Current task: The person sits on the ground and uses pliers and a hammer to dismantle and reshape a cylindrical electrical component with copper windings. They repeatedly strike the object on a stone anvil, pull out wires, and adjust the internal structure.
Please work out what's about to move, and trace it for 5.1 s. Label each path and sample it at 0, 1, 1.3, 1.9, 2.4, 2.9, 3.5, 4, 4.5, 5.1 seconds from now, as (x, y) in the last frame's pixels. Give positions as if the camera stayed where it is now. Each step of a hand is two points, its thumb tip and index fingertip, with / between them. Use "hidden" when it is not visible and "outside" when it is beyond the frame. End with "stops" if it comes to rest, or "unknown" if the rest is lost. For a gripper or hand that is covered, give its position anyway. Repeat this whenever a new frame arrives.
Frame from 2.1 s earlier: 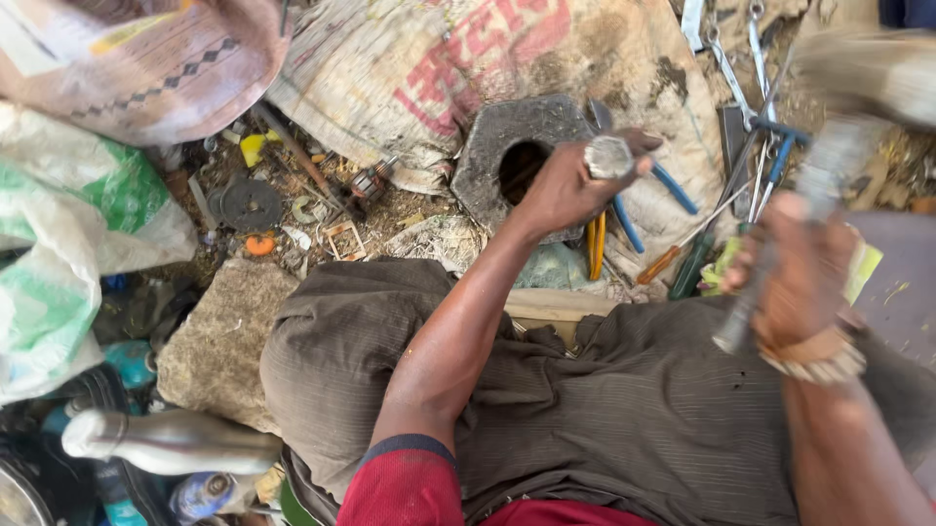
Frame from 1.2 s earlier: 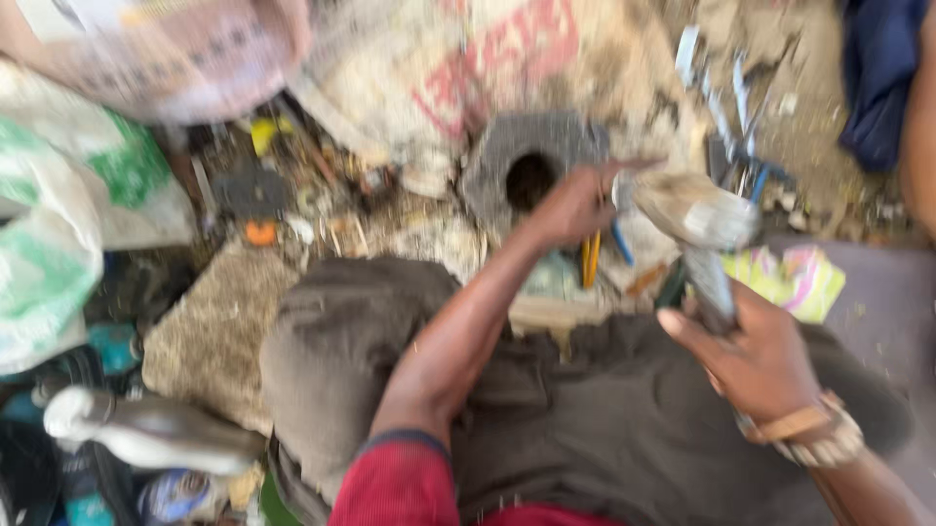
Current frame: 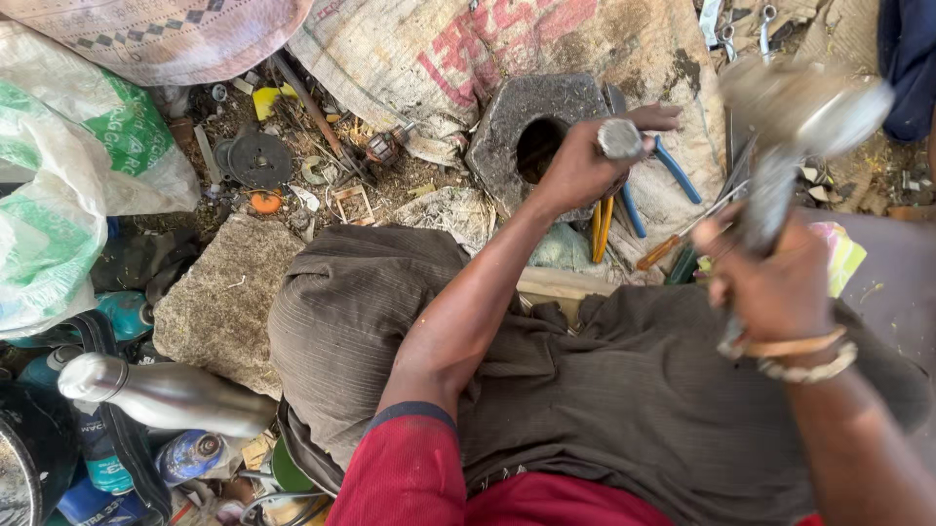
steel hammer: (775, 175) (685, 168) stops
pointed steel chisel: (617, 140) (660, 186) (524, 88) (419, 167) stops
motor stator with copper windings: hidden (620, 243) (590, 187) (624, 181) (619, 169) (563, 198) (565, 199) (573, 175) (478, 150) (493, 131)
blue-handled snips: (643, 164) (643, 164) (643, 164) (643, 164) (643, 164) (643, 164) (625, 144) (884, 103) (675, 220) (569, 219)
left hand: (651, 150)/(669, 128) (662, 220)/(684, 181) (516, 112)/(507, 84) (624, 136)/(620, 127) (631, 175)/(612, 113) (577, 210)/(581, 159) (559, 102)/(552, 95) (584, 225)/(594, 133) (489, 189)/(468, 114) (505, 177)/(469, 95)
right hand: (701, 240)/(718, 240) (575, 225)/(595, 176) (580, 228)/(617, 138) (637, 223)/(660, 117) (622, 206)/(659, 109) (605, 225)/(625, 190) (604, 230)/(611, 204) (779, 140)/(790, 141) (636, 236)/(607, 177) (569, 241)/(564, 227)

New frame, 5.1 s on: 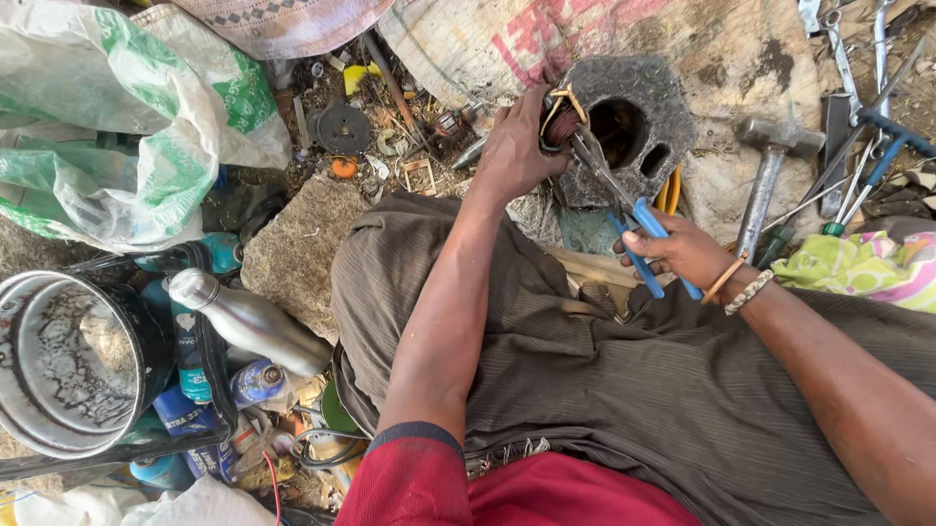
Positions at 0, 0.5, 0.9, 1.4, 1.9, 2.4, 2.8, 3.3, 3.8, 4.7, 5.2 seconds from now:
left hand: (567, 167)/(540, 83) (570, 168)/(547, 85) (569, 160)/(542, 81) (653, 216)/(628, 225) (653, 215)/(630, 213) (656, 226)/(618, 208) (580, 155)/(551, 122) (571, 164)/(549, 75) stops
right hand: (627, 237)/(625, 224) (621, 239)/(625, 245) (613, 240)/(618, 245) (629, 246)/(634, 219) (618, 265)/(625, 242) (627, 256)/(631, 249) (614, 254)/(621, 264) (616, 255)/(624, 265) (613, 254)/(622, 260) (613, 247)/(624, 258) (615, 247)/(630, 261)

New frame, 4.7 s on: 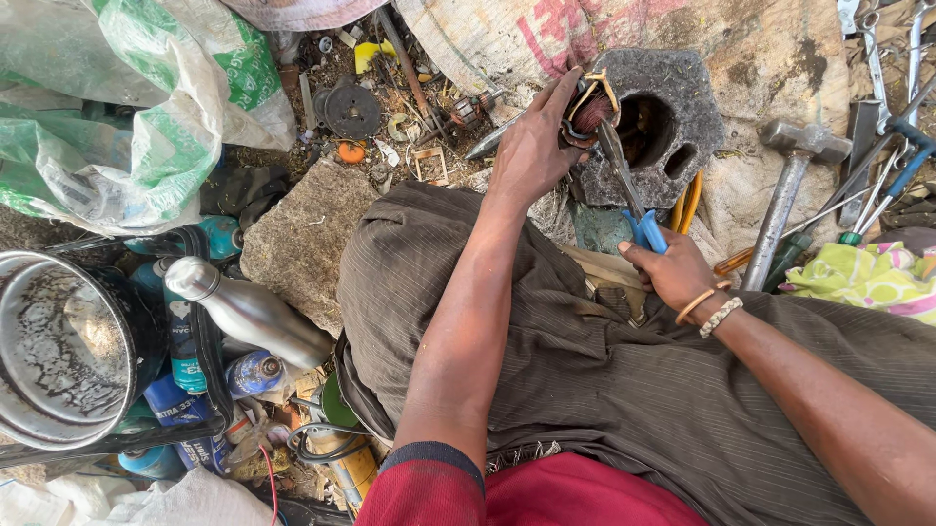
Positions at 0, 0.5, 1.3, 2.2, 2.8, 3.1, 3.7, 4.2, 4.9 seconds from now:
right hand: (621, 247)/(632, 257) (623, 246)/(637, 261) (628, 234)/(637, 256) (633, 234)/(640, 259) (632, 230)/(638, 251) stops

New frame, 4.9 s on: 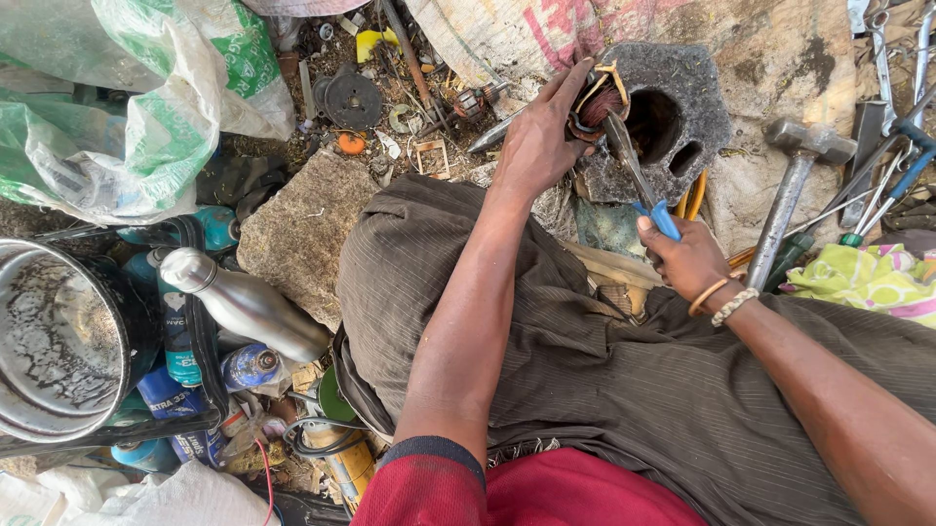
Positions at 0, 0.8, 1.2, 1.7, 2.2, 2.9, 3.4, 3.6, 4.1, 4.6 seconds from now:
blue-handled snips: (645, 191) (650, 195) (645, 194) (650, 195) (659, 167) (661, 179) (654, 180) (653, 188) (642, 201) (634, 195)
left hand: (591, 152)/(586, 56) (591, 146)/(594, 56) (593, 150)/(589, 59) (581, 136)/(602, 63) (593, 147)/(580, 58) (594, 143)/(560, 54) (600, 155)/(569, 61) (594, 159)/(582, 65) (588, 161)/(601, 74) (612, 183)/(585, 175)
right hand: (637, 223)/(648, 254) (646, 221)/(650, 253) (641, 221)/(648, 246) (645, 225)/(658, 262) (670, 208)/(715, 214) (668, 221)/(705, 218) (662, 217)/(674, 245) (660, 222)/(663, 247) (641, 226)/(634, 252) (622, 236)/(631, 255)

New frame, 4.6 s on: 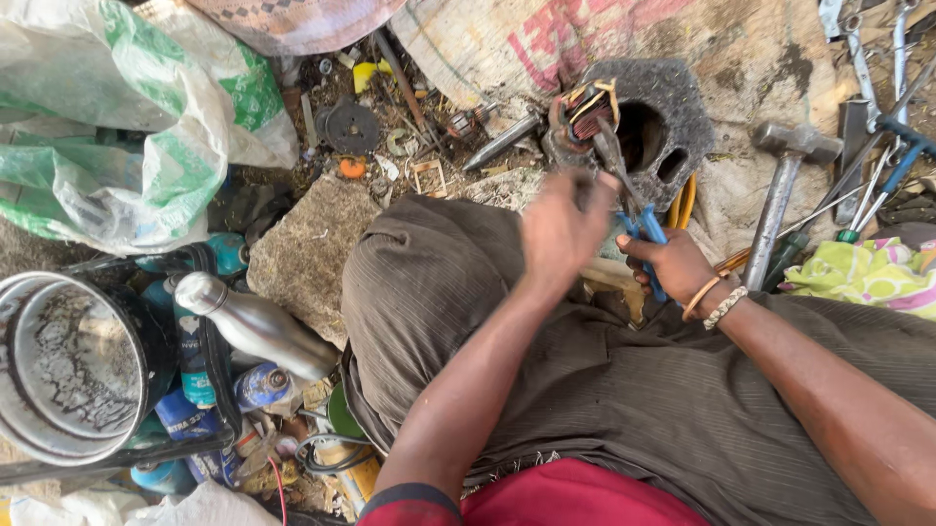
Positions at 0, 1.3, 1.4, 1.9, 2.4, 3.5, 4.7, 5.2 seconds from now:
steel hammer: (781, 181) (781, 181) (781, 181) (781, 181) (781, 181) (754, 204) (786, 140) (720, 181)
motor stator with copper windings: (582, 121) (582, 115) (583, 123) (578, 124) (575, 119) (586, 180) (587, 174) (595, 173)
blue-handled snips: (632, 202) (633, 205) (634, 208) (749, 190) (811, 160) stops
left hand: (607, 190)/(581, 185) (565, 130)/(548, 128) (590, 127)/(550, 104) (602, 169)/(543, 92) (593, 155)/(546, 84) (586, 227)/(598, 133) (602, 215)/(571, 132) (611, 211)/(574, 134)
right hand: (622, 242)/(633, 261) (633, 255)/(651, 263) (633, 254)/(647, 267) (761, 218)/(800, 197) (680, 357)/(706, 293) (733, 221)/(779, 211) (744, 219)/(744, 210) (694, 252)/(699, 230)

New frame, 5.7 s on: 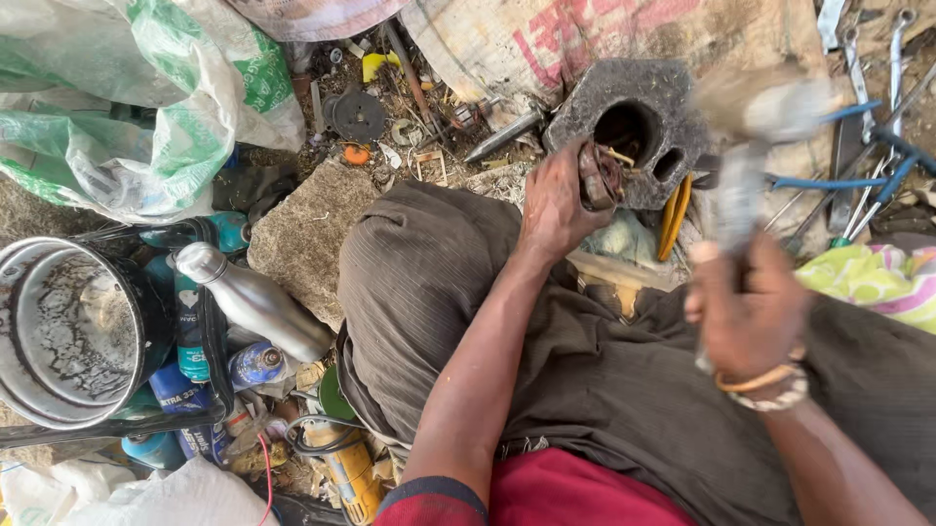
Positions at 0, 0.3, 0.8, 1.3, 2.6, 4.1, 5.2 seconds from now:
steel hammer: (743, 183) (687, 197) (902, 198) (831, 196) (648, 196) (647, 197) (849, 156)
left hand: (610, 216)/(583, 136) (605, 214)/(585, 133) (619, 211)/(587, 134) (609, 217)/(590, 134) (612, 207)/(586, 126) (580, 190)/(569, 104) (519, 131)/(486, 108)
right hand: (708, 250)/(710, 234) (667, 246)/(682, 212) (805, 247)/(802, 245) (756, 252)/(750, 253) (631, 232)/(642, 254) (635, 236)/(639, 252) (783, 205)/(743, 239)

